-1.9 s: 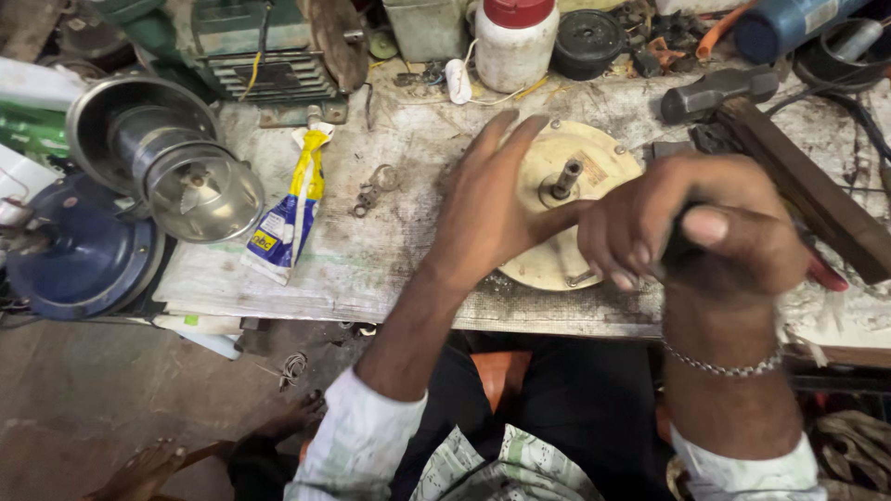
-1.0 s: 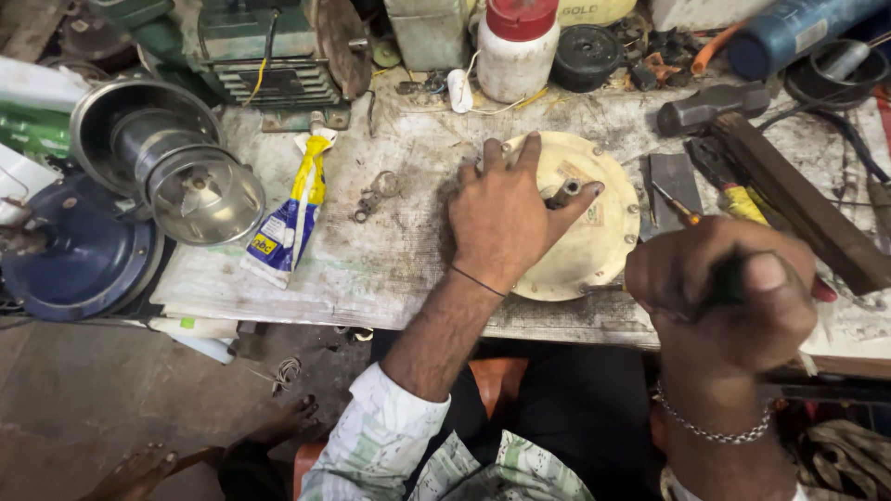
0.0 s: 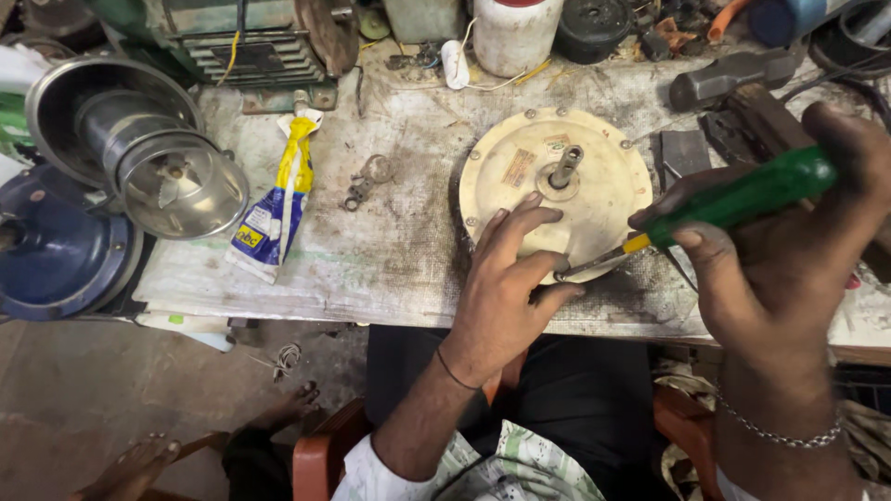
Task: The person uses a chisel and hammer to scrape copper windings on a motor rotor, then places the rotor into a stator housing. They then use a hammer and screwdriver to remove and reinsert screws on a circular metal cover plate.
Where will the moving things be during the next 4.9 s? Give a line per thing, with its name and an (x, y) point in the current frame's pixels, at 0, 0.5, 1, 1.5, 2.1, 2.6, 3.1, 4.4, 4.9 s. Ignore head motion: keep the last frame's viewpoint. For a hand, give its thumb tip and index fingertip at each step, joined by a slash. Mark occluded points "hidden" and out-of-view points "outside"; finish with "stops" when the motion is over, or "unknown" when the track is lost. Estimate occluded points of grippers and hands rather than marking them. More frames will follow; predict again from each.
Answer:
green-handled screwdriver: (689, 218) (658, 249) (643, 247) (626, 269) (696, 272) (666, 276) (653, 297) (720, 177) (725, 179)
flat steel file with blue marking: (682, 250) (682, 250) (682, 250) (682, 250) (682, 250) (682, 250) (682, 250) (682, 250) (654, 236)
left hand: (575, 296)/(560, 273) (579, 294)/(573, 274) (581, 291)/(573, 274) (582, 294)/(571, 277) (606, 191)/(553, 102) (602, 184)/(533, 111) (601, 180)/(533, 116) (590, 189)/(542, 156) (563, 248)/(492, 158)
right hand: (680, 221)/(814, 139) (658, 267)/(715, 184) (623, 273)/(682, 182) (618, 289)/(630, 233) (734, 264)/(714, 285) (643, 290)/(662, 302) (700, 282)/(691, 311) (687, 225)/(709, 221) (641, 279)/(686, 232)

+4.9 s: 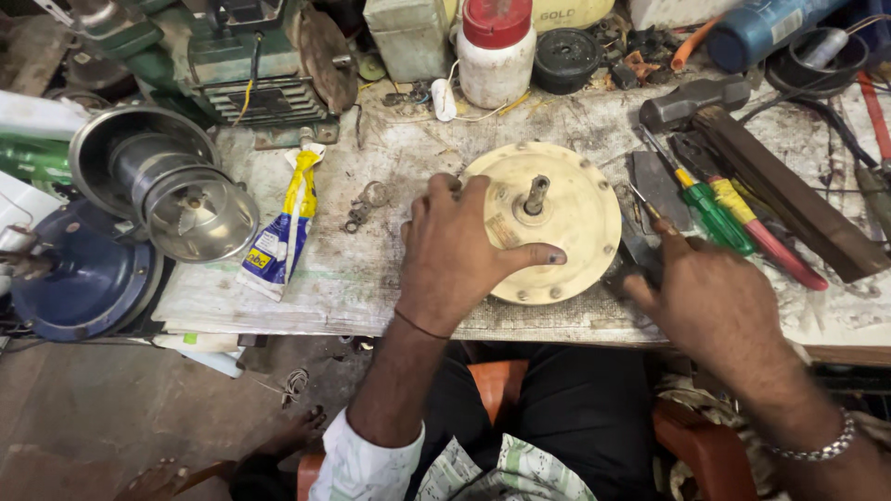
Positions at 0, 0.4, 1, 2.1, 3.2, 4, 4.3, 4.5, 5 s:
flat steel file with blue marking: (636, 249) (656, 190) (791, 138) (590, 186) (556, 212) (608, 184) (690, 171) (682, 187) (655, 201)
left hand: (552, 264)/(483, 182) (586, 275)/(498, 162) (570, 290)/(492, 164) (579, 293)/(486, 172) (582, 294)/(491, 177) (578, 290)/(482, 175) (555, 238)/(539, 174) (544, 218)/(540, 197) (558, 223)/(544, 179)
right hand: (634, 293)/(675, 246) (680, 261)/(710, 244) (702, 191)/(731, 113) (626, 258)/(636, 199) (611, 283)/(610, 222) (659, 261)/(660, 206) (728, 231)/(739, 192) (707, 229)/(725, 206) (648, 263)/(681, 246)

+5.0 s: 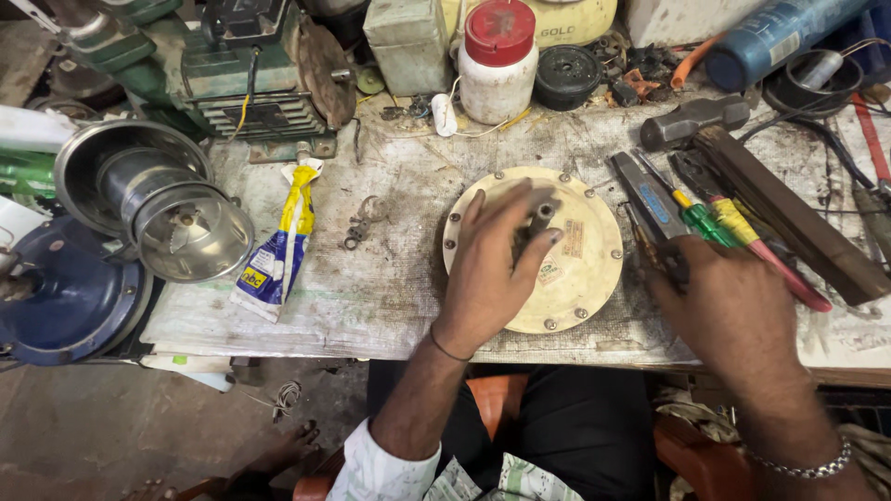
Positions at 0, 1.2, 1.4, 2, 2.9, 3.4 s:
small amber-handled screwdriver: (643, 245) (683, 202) (699, 204) hidden hidden hidden
small bolt with wire pin: (366, 217) (365, 218) (355, 199) (481, 240) (552, 241) (564, 228)
left hand: (560, 239)/(546, 196) (375, 236)/(336, 195) (360, 213)/(329, 183) (454, 260)/(468, 236) (551, 223)/(533, 136) (563, 231)/(509, 115)
right hand: (648, 278)/(680, 261) (691, 234)/(714, 210) (705, 232)/(724, 198) (570, 290)/(576, 234) (574, 267)/(580, 243) (571, 244)/(577, 219)

